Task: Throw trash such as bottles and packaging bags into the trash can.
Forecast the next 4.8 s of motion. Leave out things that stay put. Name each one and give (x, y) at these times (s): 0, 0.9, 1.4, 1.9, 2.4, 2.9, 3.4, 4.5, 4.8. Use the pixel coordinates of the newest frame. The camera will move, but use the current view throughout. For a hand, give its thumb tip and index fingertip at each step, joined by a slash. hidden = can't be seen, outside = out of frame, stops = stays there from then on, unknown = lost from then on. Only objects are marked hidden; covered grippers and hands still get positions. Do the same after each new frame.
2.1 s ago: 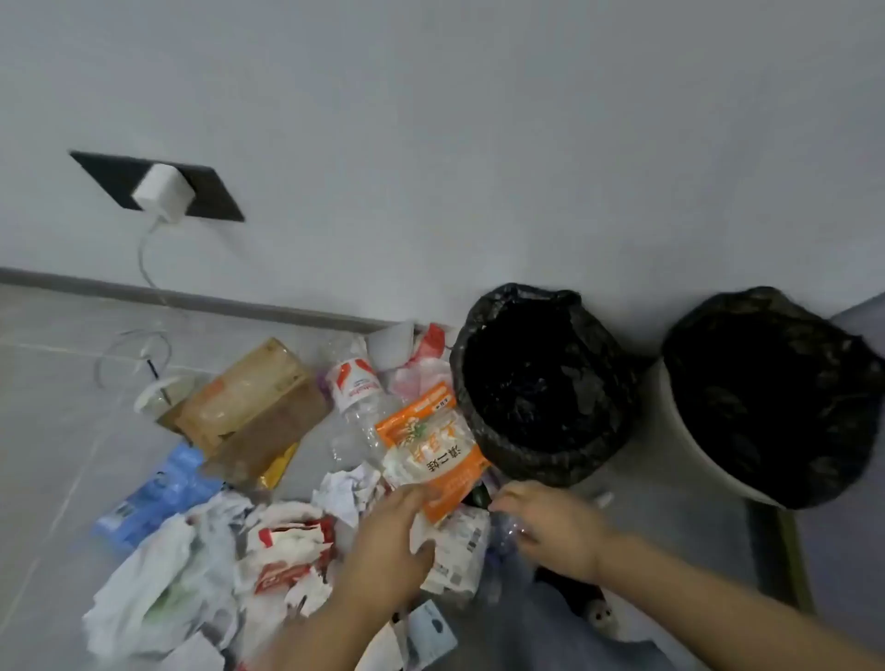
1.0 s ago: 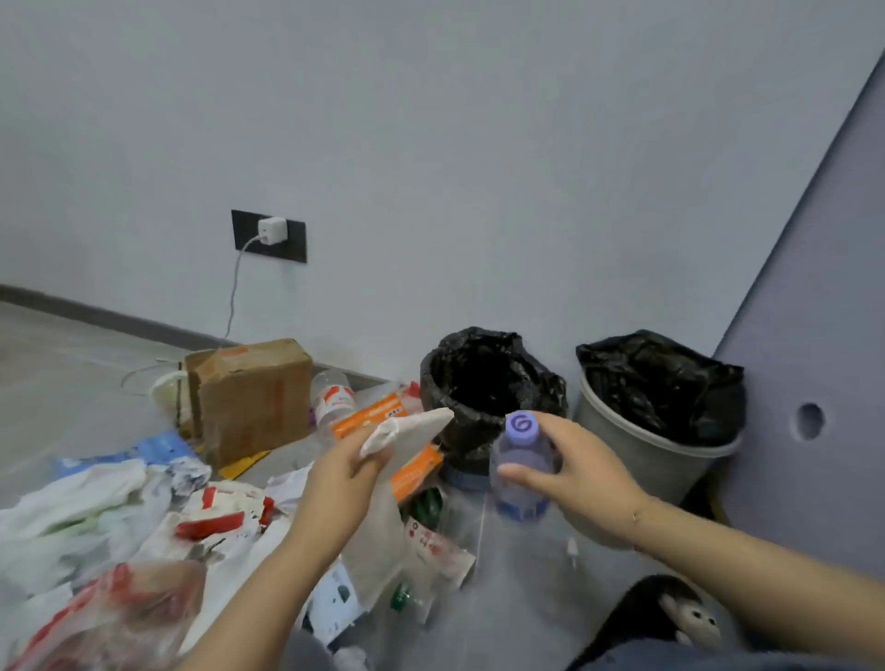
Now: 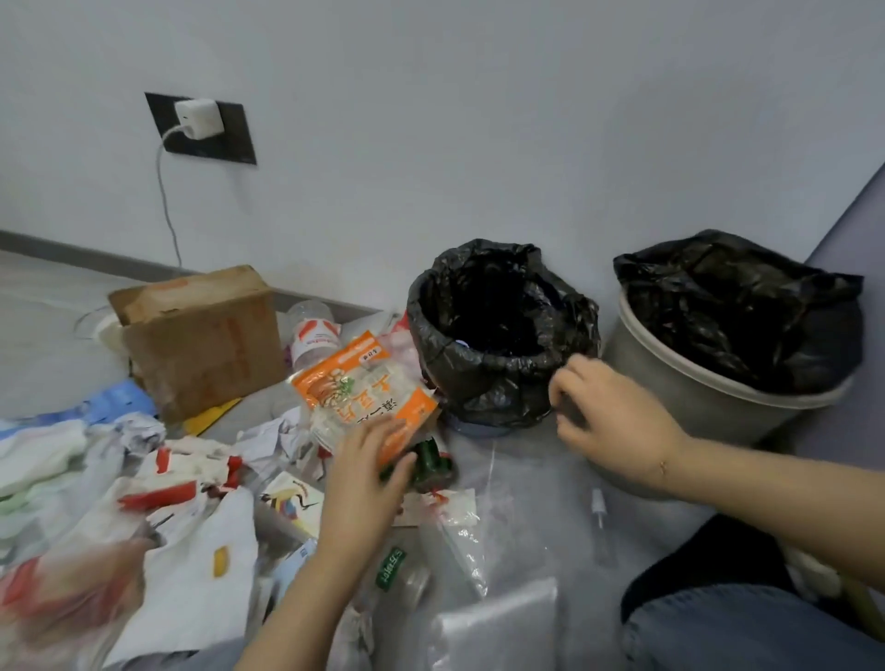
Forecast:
orange snack bag: (364, 396) (363, 416) (368, 393) (491, 414) (589, 517) (576, 524) (522, 485) (343, 400) (321, 414)
small clear spray bottle: (602, 527) (506, 485) (473, 342) hidden hidden hidden hidden hidden hidden
clear bag with white lettering: (477, 540) (477, 540) (477, 540) (477, 540) (477, 540) (491, 530) (507, 519) (303, 412) (280, 406)
left hand: (420, 448)/(407, 414) (337, 438)/(353, 429) (350, 403)/(361, 405) (457, 459)/(462, 454) (455, 597)/(482, 530) (476, 516)/(481, 519) (478, 478)/(486, 468) (181, 352)/(118, 352) (172, 348)/(163, 356)
right hand: (555, 412)/(551, 401) (540, 529)/(507, 472) (468, 337)/(465, 322) (495, 411)/(493, 398) (575, 502)/(580, 489) (577, 511)/(576, 499) (527, 466)/(519, 465) (328, 386)/(325, 369) (307, 396)/(304, 382)

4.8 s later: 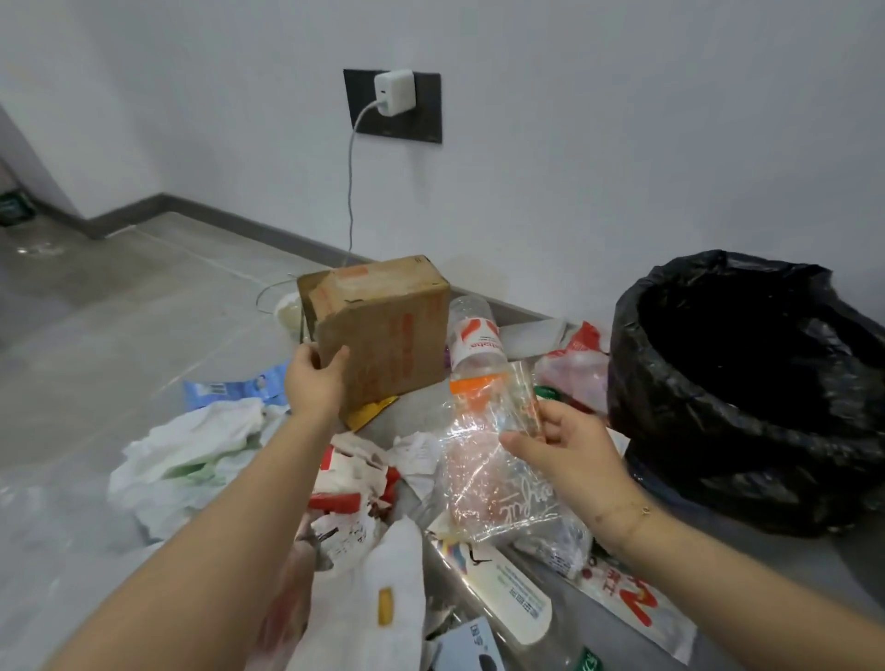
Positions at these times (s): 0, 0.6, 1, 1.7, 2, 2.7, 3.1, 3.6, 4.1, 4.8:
orange snack bag: (492, 443) (683, 424) outside outside outside outside hidden hidden hidden hidden
clear bag with white lettering: (495, 463) (709, 474) hidden outside outside outside hidden hidden hidden hidden
brown cardboard box: (376, 329) (456, 314) outside outside outside outside outside stops
left hand: (348, 343)/(338, 349) (410, 309)/(421, 282) outside outside outside outside/(812, 652) outside/(780, 666) outside outside outside/(530, 655)
right hand: (500, 434)/(498, 417) (705, 409)/(702, 379) unknown

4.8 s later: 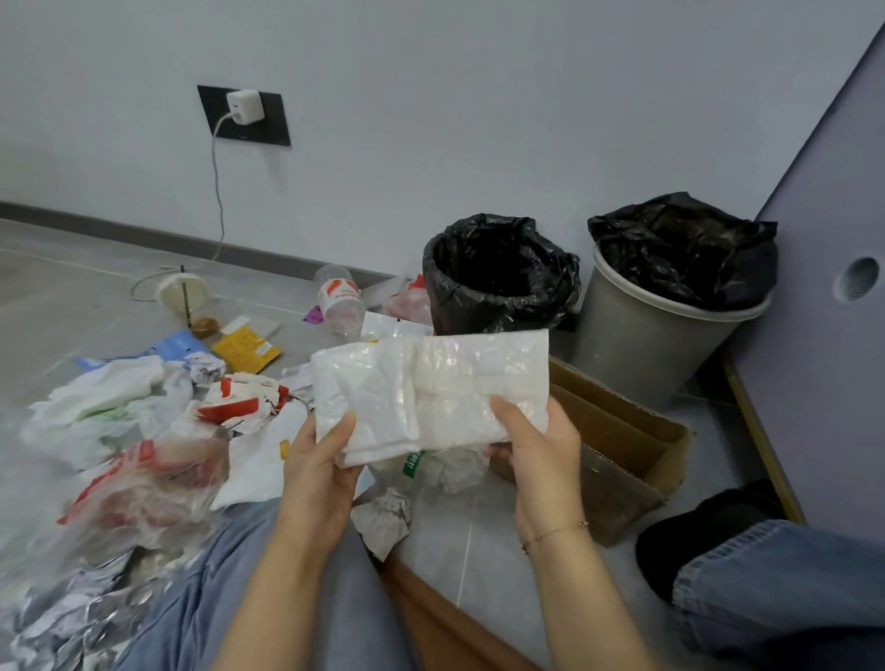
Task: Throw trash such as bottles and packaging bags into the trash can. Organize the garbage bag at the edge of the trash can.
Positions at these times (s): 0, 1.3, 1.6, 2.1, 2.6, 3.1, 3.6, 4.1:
white plastic mailer bag: (431, 393) hidden hidden hidden hidden hidden (727, 290) (727, 290)
brown cardboard box: (602, 450) (591, 439) (597, 431) stops
black garbage bag: (684, 252) (676, 243) (677, 245) (698, 239) (703, 272) (667, 272) (648, 314) (645, 317)
gray trash can: (653, 336) (653, 336) (653, 336) (653, 336) (666, 354) (642, 355) (628, 382) (623, 389)
left hand: (353, 415)/(351, 387) (549, 395)/(533, 375) (572, 385)/(555, 350) (680, 326)/(712, 254) (602, 321)/(618, 301) (610, 270)/(583, 269) (581, 295)/(576, 268) (593, 246)/(579, 252)
right hand: (491, 396)/(498, 381) (669, 230)/(688, 252) (731, 295)/(686, 283) (746, 273)/(738, 281) (771, 341)/(773, 348) (720, 278)/(735, 272) (695, 258)/(701, 293) (713, 254)/(711, 262)

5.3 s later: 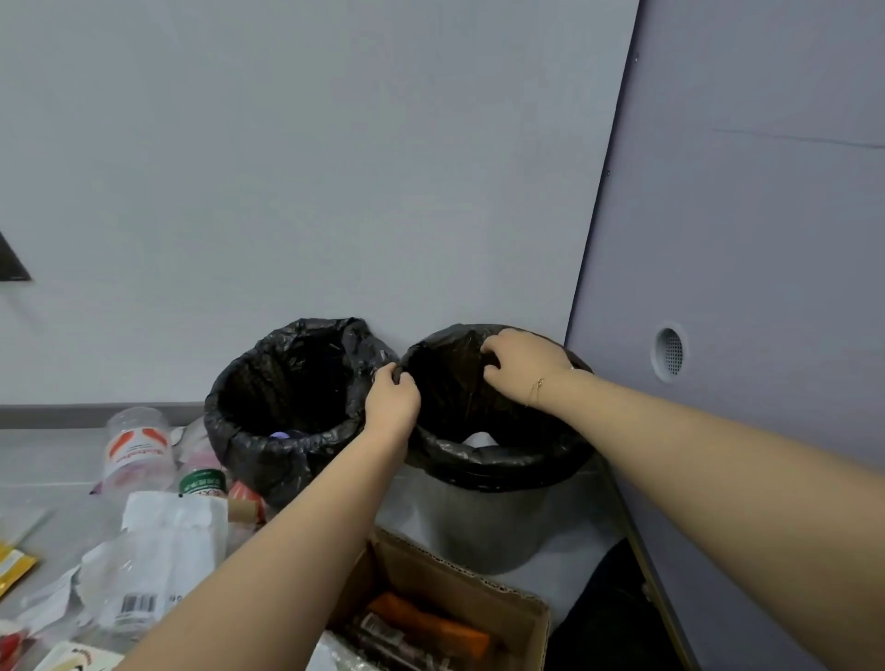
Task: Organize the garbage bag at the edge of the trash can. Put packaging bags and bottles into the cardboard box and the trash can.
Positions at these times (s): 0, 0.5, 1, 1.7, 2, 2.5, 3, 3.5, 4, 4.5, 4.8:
brown cardboard box: (436, 609) (436, 609) (436, 609) (436, 609) (436, 609) (436, 609) (436, 609) (428, 657) outside outside (415, 663)
gray trash can: (487, 498) (499, 472) stops
white pouch with barcode: (159, 556) (159, 556) (169, 569) (188, 602) (115, 627) (96, 629) (113, 610) (356, 497) (394, 669) outside (392, 644)
left hand: (406, 370)/(407, 363) (177, 539)/(200, 523) (115, 609)/(70, 570) (90, 616)/(109, 611) (33, 667)/(56, 633) (72, 669)/(90, 642) (49, 660)/(79, 610) outside/(346, 598) outside outside outside
right hand: (489, 362)/(483, 350) (284, 499)/(285, 501) (168, 658)/(191, 608) (199, 639)/(239, 596) (159, 660)/(179, 639) (144, 642)/(202, 596) (142, 623)/(163, 580) (387, 508)/(392, 479) (437, 654)/(432, 618) outside/(436, 658) (439, 659)/(429, 619)

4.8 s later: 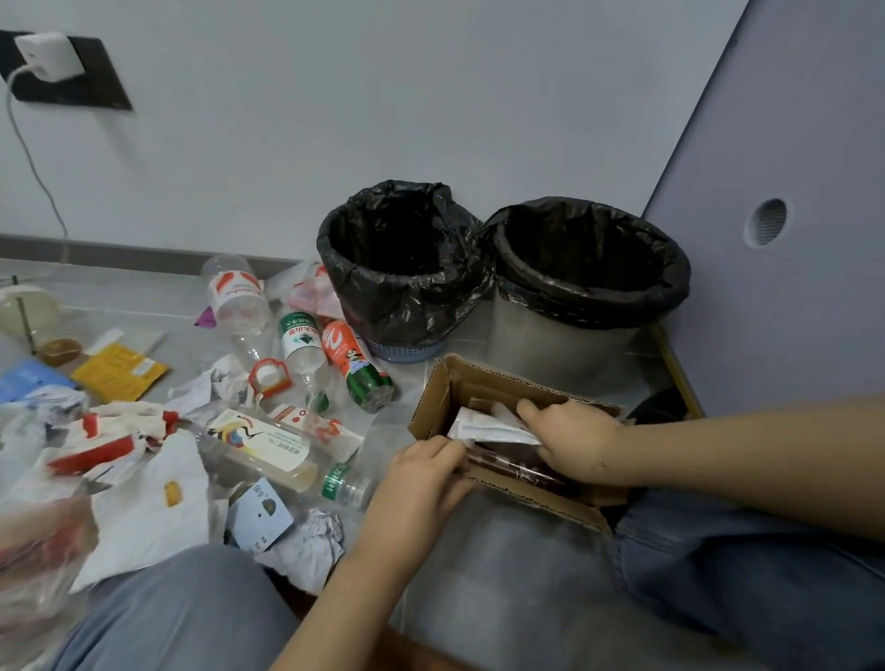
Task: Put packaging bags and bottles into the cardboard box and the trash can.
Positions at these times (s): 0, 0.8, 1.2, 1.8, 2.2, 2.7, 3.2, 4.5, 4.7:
green-label bottle with white cap: (324, 477) (324, 477) (328, 481) (329, 428) (160, 366) (131, 371) (183, 369) (435, 256) (435, 256)
clear plastic case with colorful label: (263, 447) (263, 447) (275, 449) (272, 429) (214, 422) (211, 421) (215, 430) (409, 263) (409, 263)
light blue packaging card: (259, 515) (259, 515) (259, 515) (259, 515) (259, 515) (263, 525) (336, 439) (568, 343) (573, 352)
small clear plastic sleeve: hidden hidden hidden hidden hidden (292, 487) (333, 366) (496, 321) (487, 335)
left hand: (480, 481)/(468, 474) (453, 436)/(445, 418) (263, 463)/(283, 419) (293, 454)/(284, 388) (226, 386)/(178, 382) (204, 390)/(169, 386) (248, 393)/(190, 372) (476, 339)/(452, 276) (500, 357)/(492, 336)
right hand: (535, 441)/(524, 419) (494, 378)/(480, 365) (327, 466)/(328, 434) (352, 444)/(358, 396) (315, 478)/(328, 436) (271, 531)/(282, 518) (359, 396)/(384, 395) (537, 310)/(554, 307) (536, 314)/(536, 313)

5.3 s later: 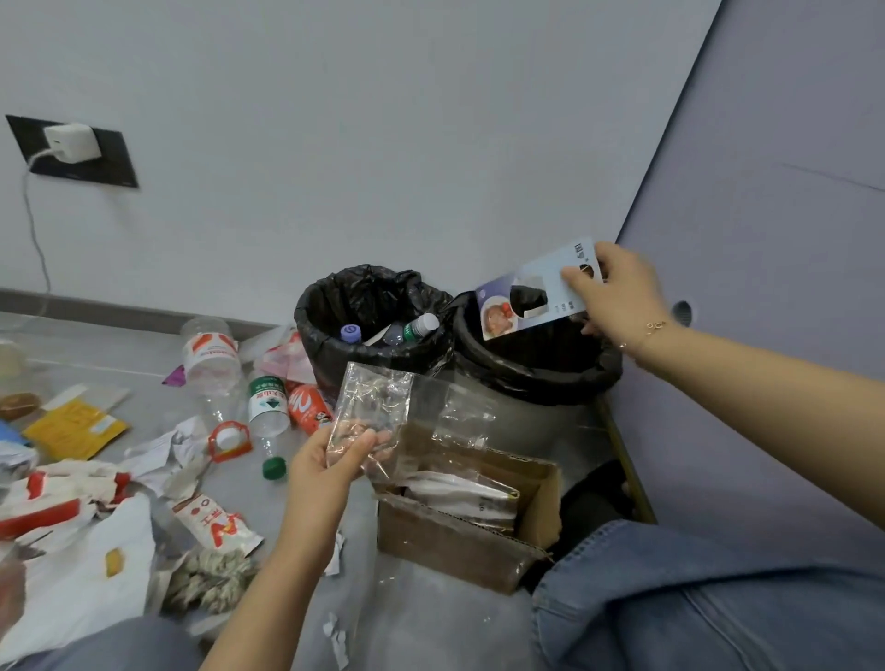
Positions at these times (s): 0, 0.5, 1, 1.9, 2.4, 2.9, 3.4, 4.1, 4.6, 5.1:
brown cardboard box: (467, 509) (467, 509) (467, 509) (467, 509) (467, 509) (467, 509) (474, 509) (461, 506) (454, 502) (444, 521)
small clear plastic sleeve: (401, 419) (395, 408) (408, 422) (395, 429) (391, 418) (398, 429) (464, 425) (478, 474) (447, 504) (429, 496)
left hand: (373, 435)/(375, 425) (365, 423)/(383, 414) (401, 443)/(409, 438) (391, 443)/(369, 413) (374, 427)/(363, 395) (384, 434)/(403, 443) (462, 514)/(448, 450) (422, 523)/(441, 514) (415, 537)/(426, 540) (289, 531)/(294, 484)
right hand: (570, 266)/(566, 272) (451, 380)/(464, 397) (420, 412)/(413, 407) (414, 413)/(432, 430) (416, 408)/(413, 410) (417, 404)/(412, 376) (474, 408)/(480, 412) (502, 468)/(512, 467) (471, 498)/(470, 507) (394, 443)/(364, 453)

